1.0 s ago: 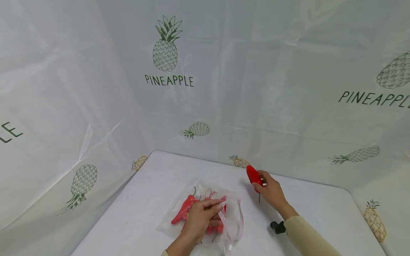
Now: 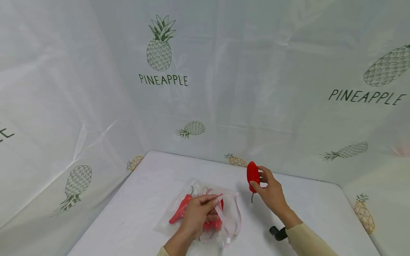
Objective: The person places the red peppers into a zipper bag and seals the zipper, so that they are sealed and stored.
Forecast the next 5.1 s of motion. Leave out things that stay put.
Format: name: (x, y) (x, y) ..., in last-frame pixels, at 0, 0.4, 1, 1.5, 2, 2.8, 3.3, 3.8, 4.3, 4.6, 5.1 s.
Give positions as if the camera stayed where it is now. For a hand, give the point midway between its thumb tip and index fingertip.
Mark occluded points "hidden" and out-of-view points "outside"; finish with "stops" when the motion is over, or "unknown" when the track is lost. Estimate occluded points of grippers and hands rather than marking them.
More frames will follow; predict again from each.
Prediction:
red pepper: (253, 176) (253, 179) (251, 186) (250, 190) (238, 200) (227, 205) (226, 208) (223, 210) (223, 210) (223, 210) hidden
right hand: (257, 177) (256, 179) (255, 186) (255, 191) (243, 201) (228, 214) (228, 211) (232, 212) (246, 199) (241, 197) (241, 194)

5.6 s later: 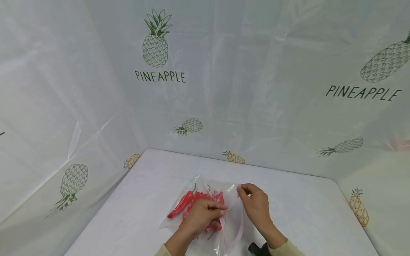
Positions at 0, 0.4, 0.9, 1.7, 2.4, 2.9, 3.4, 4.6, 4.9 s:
clear zipper bag of red peppers: (206, 210) (207, 210) (213, 209) (221, 204) (230, 191) (230, 188) (231, 191) stops
left hand: (229, 213) (230, 214) (220, 236) (246, 254) (214, 220) (205, 208) (204, 222) (198, 213) (199, 216)
right hand: (240, 191) (243, 190) (249, 185) (258, 180) (274, 190) (275, 206) (274, 212) (266, 220) (267, 220)

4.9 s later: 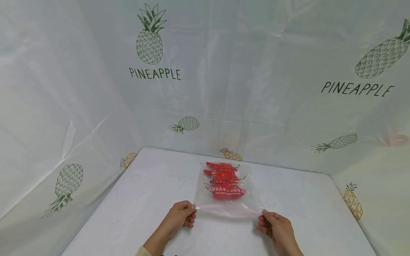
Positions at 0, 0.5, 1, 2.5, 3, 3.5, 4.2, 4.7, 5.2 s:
right hand: (263, 216) (266, 214) (248, 212) (197, 213) (198, 213) (200, 213) stops

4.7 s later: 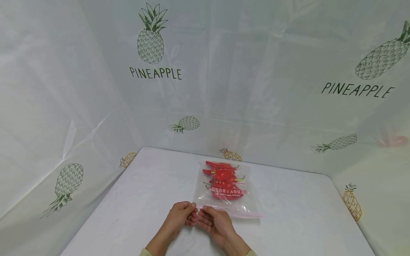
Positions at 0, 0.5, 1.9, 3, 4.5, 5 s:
right hand: (202, 211) (203, 211) (207, 211) (213, 212) (218, 213) (221, 213)

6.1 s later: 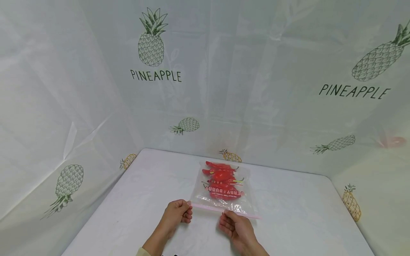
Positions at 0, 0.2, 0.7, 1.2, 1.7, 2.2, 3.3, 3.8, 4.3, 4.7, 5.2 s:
right hand: (225, 214) (226, 214) (229, 215) (231, 216) (234, 217) (236, 217) (245, 218) (249, 219) (254, 221) (255, 223) unknown

